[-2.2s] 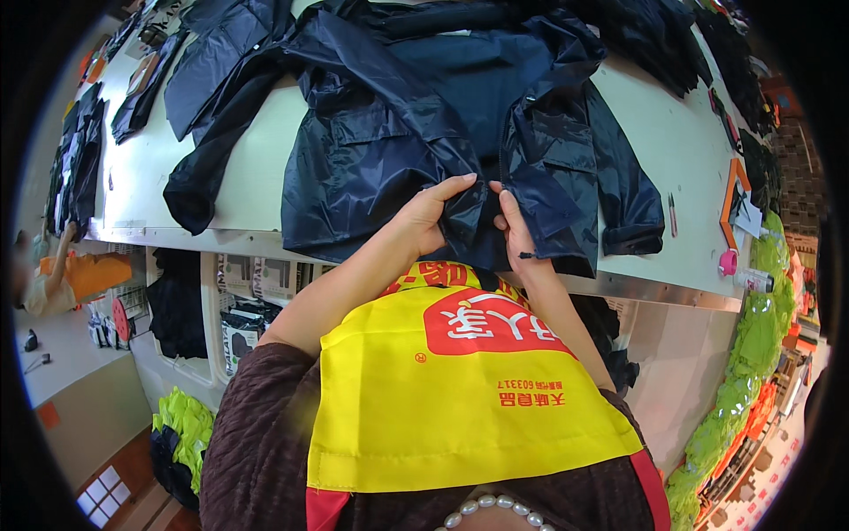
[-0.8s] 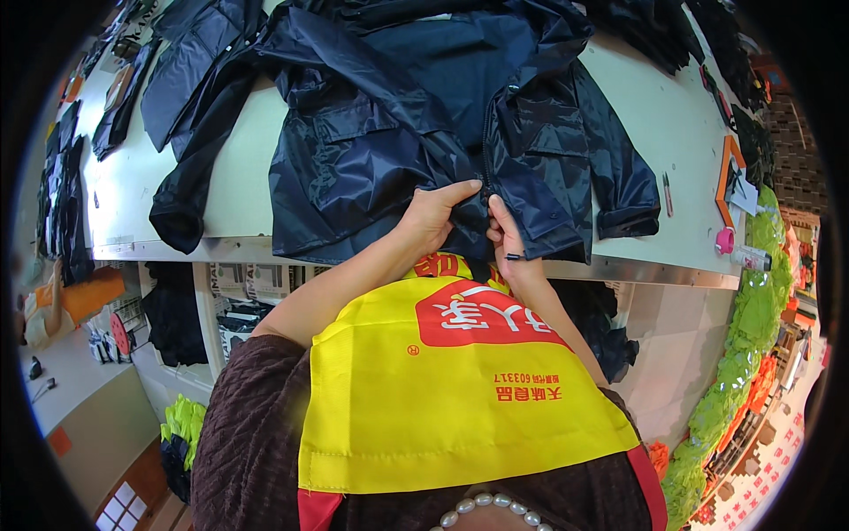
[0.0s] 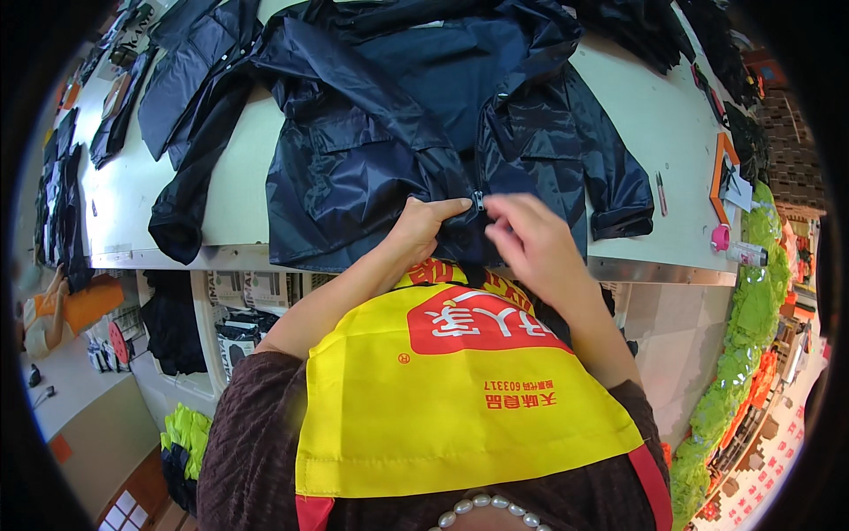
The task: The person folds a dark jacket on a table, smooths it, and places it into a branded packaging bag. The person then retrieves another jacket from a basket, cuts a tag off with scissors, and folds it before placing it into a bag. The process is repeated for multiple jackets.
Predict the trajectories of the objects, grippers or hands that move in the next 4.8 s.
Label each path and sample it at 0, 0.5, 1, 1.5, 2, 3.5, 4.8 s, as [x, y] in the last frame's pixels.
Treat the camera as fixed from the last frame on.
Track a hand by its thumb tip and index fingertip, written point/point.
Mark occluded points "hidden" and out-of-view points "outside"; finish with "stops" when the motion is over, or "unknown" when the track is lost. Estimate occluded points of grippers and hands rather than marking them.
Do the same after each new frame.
dark navy jacket: [431, 135] [430, 128] [356, 107] [396, 134] [399, 118] [404, 141] [404, 149]
left hand: [468, 201]/[468, 202] [449, 232]/[434, 198] [284, 179]/[270, 175] [293, 180]/[282, 167] [280, 189]/[268, 184] [255, 167]/[265, 172] [263, 175]/[265, 165]
right hand: [489, 235]/[491, 210] [469, 126]/[471, 123] [605, 258]/[614, 250] [511, 111]/[522, 87] [536, 89]/[537, 92] [551, 163]/[550, 143] [336, 170]/[345, 158]

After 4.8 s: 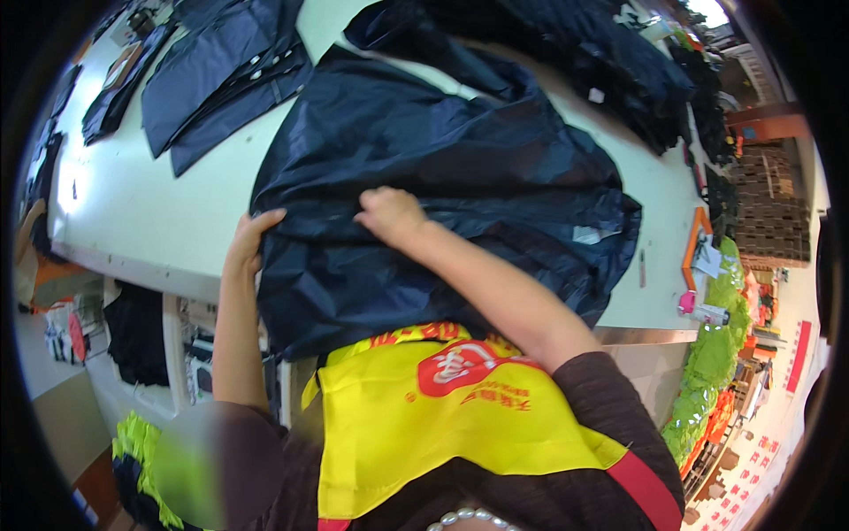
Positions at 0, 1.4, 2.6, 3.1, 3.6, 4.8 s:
dark navy jacket: [431, 212] [448, 191] [454, 198] [419, 191] [447, 180] [437, 152]
left hand: [282, 214]/[282, 201] [252, 177]/[218, 154] [476, 191]/[469, 186] [482, 189]/[475, 179] [338, 67]/[319, 61] [305, 4]/[289, 18]
right hand: [358, 222]/[369, 210] [571, 194]/[570, 190] [560, 202]/[562, 202] [535, 193]/[551, 171] [578, 138]/[604, 127] [575, 123]/[572, 125]

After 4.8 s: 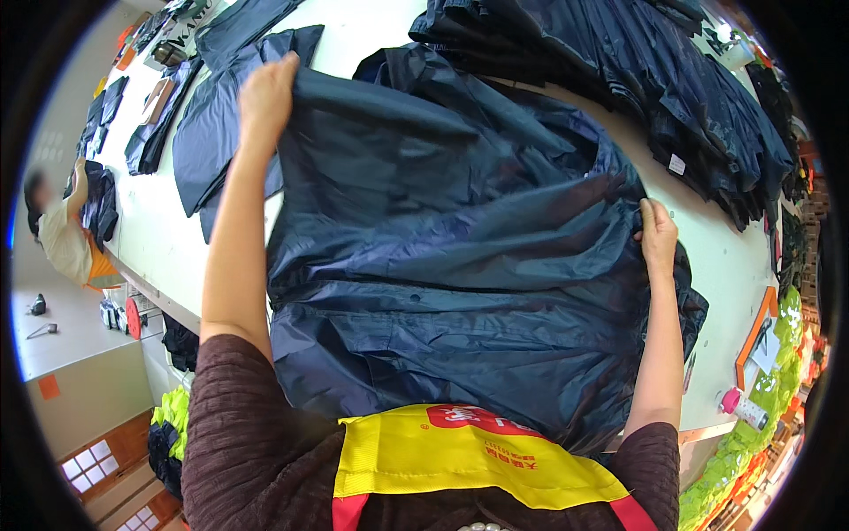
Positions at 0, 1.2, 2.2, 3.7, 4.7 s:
dark navy jacket: [464, 252] [443, 262] [448, 263] [444, 253] [495, 271]
left hand: [296, 61]/[287, 74] [309, 258]/[303, 248] [294, 245]/[293, 246] [300, 235]/[297, 231] [288, 231]/[282, 232]
right hand: [647, 201]/[644, 200] [439, 272]/[446, 257] [438, 258]/[445, 253] [439, 255]/[446, 249] [446, 281]/[455, 260]

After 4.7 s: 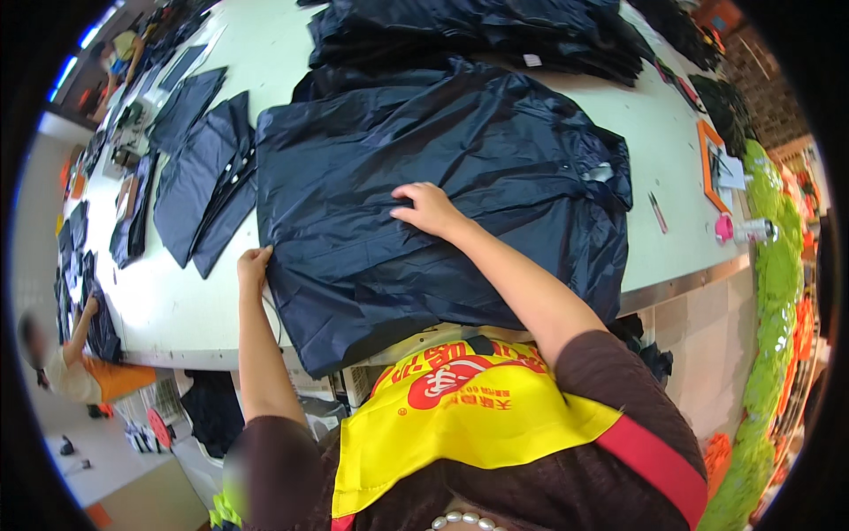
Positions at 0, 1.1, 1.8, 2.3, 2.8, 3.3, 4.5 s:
dark navy jacket: [438, 206] [356, 225] [254, 452] [398, 231] [429, 219] [410, 219] [405, 212]
left hand: [271, 248]/[266, 253] [351, 333]/[321, 309] [128, 429]/[104, 393] [424, 68]/[398, 31] [350, 279]/[308, 276] [277, 248]/[271, 257] [279, 323]/[264, 325]
right hand: [396, 213]/[397, 198] [635, 209]/[653, 199] [462, 434]/[395, 430] [580, 253]/[559, 251] [536, 255]/[550, 246] [625, 330]/[626, 327] [598, 238]/[613, 212]

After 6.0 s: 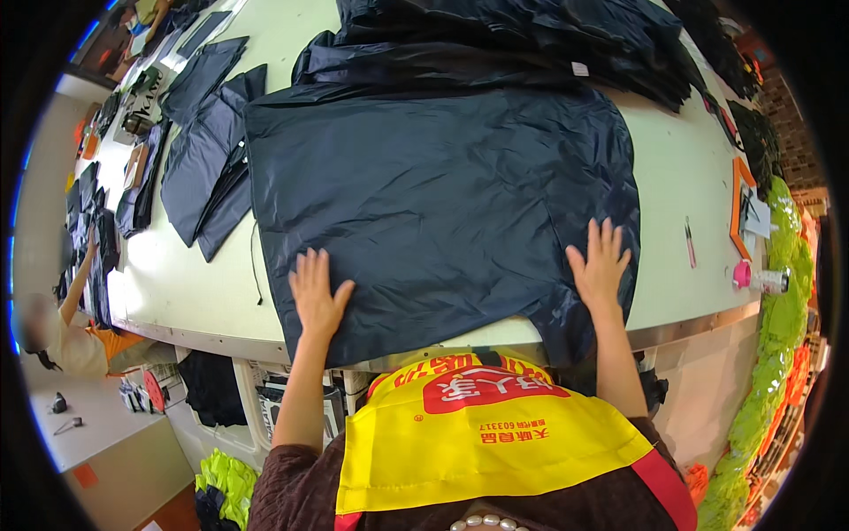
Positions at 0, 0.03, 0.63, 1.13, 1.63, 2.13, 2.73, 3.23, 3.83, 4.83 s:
dark navy jacket: [438, 212] [443, 216] [468, 212] [428, 226] [421, 225] [441, 237] [431, 239] [420, 230] [416, 221] [443, 240]
left hand: [345, 276]/[314, 247] [349, 281]/[319, 251] [543, 332]/[557, 306] [528, 345]/[538, 311] [304, 277]/[292, 268] [294, 346]/[290, 328] [288, 320]/[288, 316] [319, 370]/[311, 347] [308, 372]/[311, 353] [288, 305]/[279, 307]
right hand: [572, 245]/[597, 219] [571, 255]/[596, 229] [562, 352]/[546, 341] [536, 322]/[549, 298] [542, 327]/[539, 298] [534, 344]/[530, 311] [583, 236]/[590, 214] [588, 303]/[573, 275] [594, 291]/[569, 280] [602, 287]/[613, 289]

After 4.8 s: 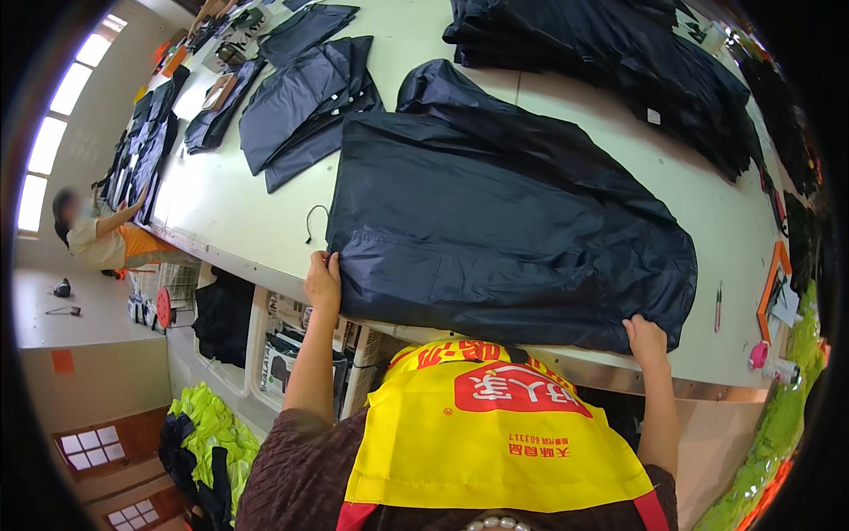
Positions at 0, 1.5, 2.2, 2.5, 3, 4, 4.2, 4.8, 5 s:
dark navy jacket: [497, 232] [482, 201] [497, 215] [495, 211] [506, 221] [503, 219] [515, 217] [500, 219] [501, 219]
left hand: [334, 253]/[324, 254] [342, 38]/[348, 36] [337, 187]/[334, 168] [349, 194]/[360, 172] [396, 176]/[401, 160] [328, 152]/[335, 152] [392, 159]/[391, 141] [393, 135]/[403, 91] [393, 134]/[405, 103]
right hand: [628, 321]/[638, 325] [646, 177]/[637, 143] [574, 145]/[562, 141] [573, 137]/[571, 121] [571, 177]/[593, 153] [567, 170]/[594, 150] [567, 172]/[595, 152] [595, 169]/[606, 135] [591, 157]/[594, 136]

